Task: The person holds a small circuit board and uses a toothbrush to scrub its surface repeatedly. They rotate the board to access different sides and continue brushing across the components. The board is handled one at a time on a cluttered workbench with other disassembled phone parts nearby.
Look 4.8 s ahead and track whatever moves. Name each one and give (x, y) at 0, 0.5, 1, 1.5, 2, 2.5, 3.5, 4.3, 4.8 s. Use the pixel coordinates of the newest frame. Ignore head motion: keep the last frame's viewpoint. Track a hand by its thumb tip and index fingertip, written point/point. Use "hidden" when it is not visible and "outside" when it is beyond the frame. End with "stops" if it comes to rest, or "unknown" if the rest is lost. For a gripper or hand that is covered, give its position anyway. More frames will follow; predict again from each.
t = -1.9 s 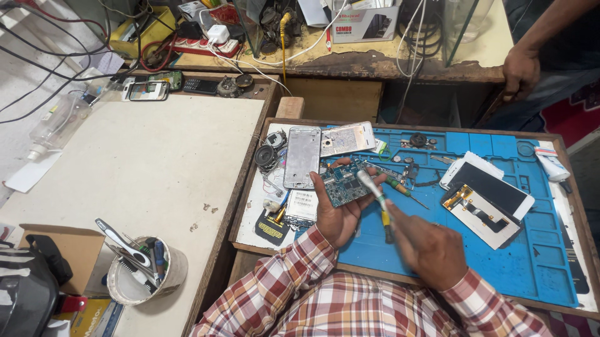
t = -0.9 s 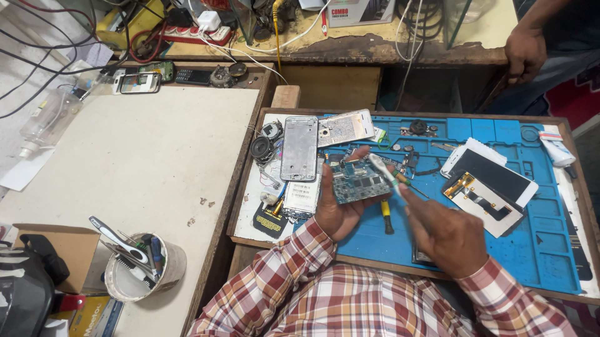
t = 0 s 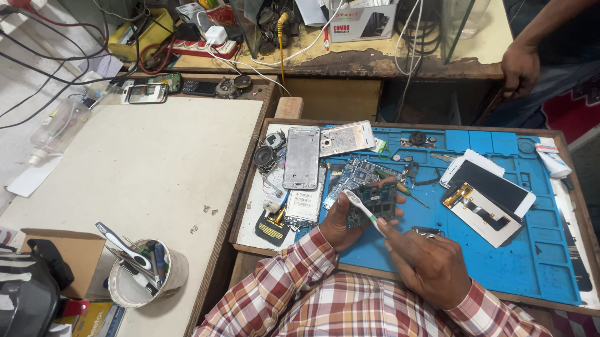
small blue-green circuit board: (373, 203) (364, 196) (349, 184) (347, 185) (352, 184) (350, 187) (356, 189) (360, 195) (361, 193)
white and green toothbrush: (378, 224) (406, 197) (388, 213) (390, 211) (374, 229) (374, 229) (379, 221) (381, 217) (382, 216)
left hand: (335, 196)/(391, 178) (328, 183)/(378, 170) (315, 172)/(355, 153) (312, 175)/(348, 162) (323, 183)/(345, 165) (325, 186)/(345, 165) (321, 179)/(357, 170) stops
right hand: (391, 250)/(383, 219) (415, 226)/(409, 197) (400, 239)/(393, 209) (401, 237)/(393, 210) (387, 250)/(378, 220) (387, 253)/(376, 223) (389, 243)/(383, 216) (388, 240)/(383, 211) (391, 240)/(384, 211)

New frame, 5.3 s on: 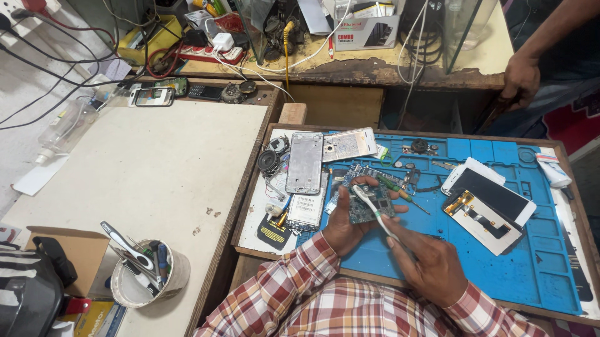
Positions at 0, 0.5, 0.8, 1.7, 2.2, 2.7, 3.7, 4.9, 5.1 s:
small blue-green circuit board: (370, 203) (364, 199) (353, 190) (354, 186) (355, 188) (371, 200) (369, 194) (405, 211) (405, 212)
white and green toothbrush: (382, 220) (379, 221) (375, 224) (384, 219) (386, 220) (385, 217) (427, 193) (445, 191) (445, 191)
left hand: (336, 185)/(373, 182) (334, 183)/(367, 178) (317, 179)/(355, 170) (316, 173)/(358, 157) (317, 173)/(364, 159) (334, 178)/(387, 172) (334, 170)/(383, 164) (383, 222)/(395, 179) (388, 232)/(396, 182)
right hand: (389, 244)/(384, 216) (389, 243)/(383, 217) (387, 247)/(380, 221) (395, 243)/(387, 214) (396, 244)/(388, 217) (396, 240)/(389, 212) (427, 224)/(422, 198) (412, 242)/(428, 196) (414, 242)/(427, 198)

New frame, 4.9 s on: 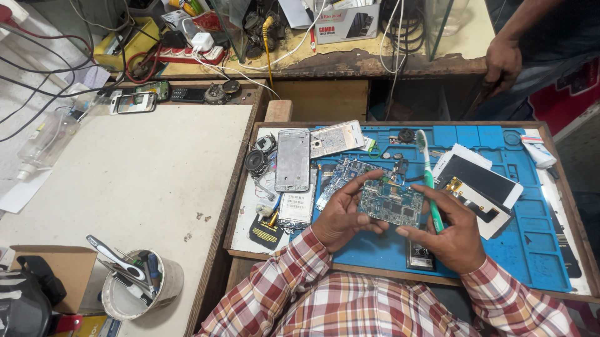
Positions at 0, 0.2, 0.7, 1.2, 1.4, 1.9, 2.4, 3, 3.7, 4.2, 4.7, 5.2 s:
small blue-green circuit board: (391, 203) (392, 204) (392, 209) (381, 219) (376, 223) (375, 222) (350, 182) (355, 185) (351, 183) (350, 183) (357, 185) (360, 189)
white and green toothbrush: (429, 180) (430, 180) (430, 183) (415, 188) (411, 191) (409, 191) (392, 194) (374, 210) (371, 211) (369, 212) (386, 199) (383, 201)
left hand: (369, 216)/(380, 172) (375, 226)/(381, 174) (343, 199)/(381, 174) (343, 201)/(394, 204) (336, 197)/(387, 199) (342, 218)/(388, 195) (319, 181)/(362, 167) (326, 183)/(370, 172) (317, 171)/(362, 160) (315, 172)/(359, 160) (327, 177)/(364, 159) (343, 196)/(357, 158)
right hand: (400, 233)/(413, 186) (402, 234)/(413, 188) (402, 241)/(413, 191) (393, 254)/(401, 196) (390, 257)/(397, 199) (394, 249)/(398, 198) (402, 225)/(402, 190) (396, 240)/(385, 214) (389, 238)/(378, 213) (385, 240)/(374, 213) (396, 227)/(390, 199) (395, 228)/(389, 202)

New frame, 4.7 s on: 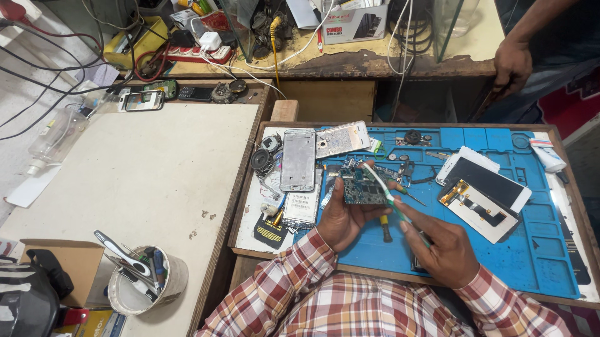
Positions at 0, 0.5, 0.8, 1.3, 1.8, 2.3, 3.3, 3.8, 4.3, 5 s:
small blue-green circuit board: (364, 186) (368, 190) (360, 181) (367, 190) (361, 184) (355, 183) (363, 186) (360, 186) (356, 180) (353, 179)
white and green toothbrush: (393, 200) (390, 203) (392, 201) (390, 205) (385, 208) (386, 207) (391, 202) (382, 211) stops
left hand: (334, 178)/(371, 160) (350, 196)/(364, 158) (346, 190)/(366, 163) (356, 200)/(371, 168) (346, 190)/(362, 163) (337, 190)/(361, 161) (344, 192)/(374, 172) (344, 194)/(371, 170) (344, 189)/(361, 164) (340, 185)/(358, 163)
right hand: (403, 229)/(397, 201) (402, 230)/(397, 203) (404, 227)/(399, 200) (403, 232)/(396, 205) (400, 238)/(393, 210) (397, 234)/(391, 207) (400, 231)/(395, 199) (396, 239)/(390, 209) (392, 245)/(386, 214) (393, 246)/(386, 215)

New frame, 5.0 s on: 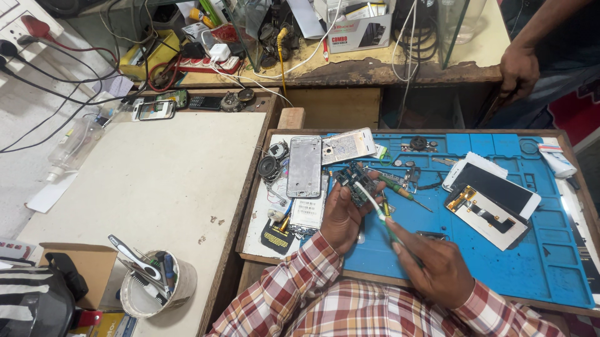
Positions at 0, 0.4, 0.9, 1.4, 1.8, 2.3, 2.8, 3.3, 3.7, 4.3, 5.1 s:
small blue-green circuit board: (357, 183) (374, 197) (350, 180) (366, 188) (367, 187) (360, 184) (355, 181) (355, 179) (364, 186) (357, 181) (363, 185)
white and green toothbrush: (382, 216) (398, 208) (396, 206) (398, 204) (389, 215) (398, 200) (399, 200) (398, 203) (394, 203) (394, 205) (383, 218)
left hand: (344, 189)/(363, 168) (358, 211)/(381, 179) (318, 175)/(363, 167) (341, 188)/(374, 168) (365, 202)/(365, 163) (345, 196)/(364, 165) (343, 187)/(357, 161) (337, 185)/(359, 160) (353, 198)/(366, 164) (343, 190)/(361, 167) (348, 194)/(365, 167)
right hand: (397, 250)/(391, 219) (407, 235)/(401, 203) (407, 235)/(403, 207) (411, 231)/(408, 205) (407, 244)/(401, 219) (411, 230)/(407, 203) (409, 229)/(406, 202) (411, 230)/(405, 203) (403, 234)/(401, 203) (402, 236)/(402, 206) (398, 251)/(393, 216)

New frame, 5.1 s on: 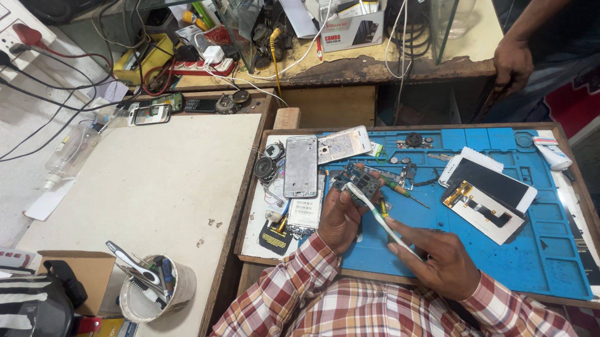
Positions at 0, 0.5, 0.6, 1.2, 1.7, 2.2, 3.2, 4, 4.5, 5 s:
small blue-green circuit board: (358, 184) (357, 186) (357, 185) (359, 197) (367, 197) (349, 184) (351, 182) (352, 186) (360, 195) (363, 191)
white and green toothbrush: (379, 216) (387, 210) (381, 216) (385, 211) (383, 213) (378, 216) (379, 214) (396, 199) (394, 205) (394, 200)
left hand: (344, 193)/(361, 166) (340, 193)/(363, 168) (341, 194)/(362, 167) (335, 199)/(381, 181) (337, 190)/(381, 185) (326, 189)/(362, 169) (332, 189)/(359, 169) (321, 181)/(370, 176) (339, 192)/(375, 189) (362, 210)/(366, 171)
right hand: (395, 249)/(389, 215) (402, 244)/(394, 210) (400, 250)/(391, 216) (399, 244)/(395, 212) (397, 245)/(392, 215) (395, 248)/(389, 217) (395, 248)/(389, 218) (410, 228)/(407, 200) stops

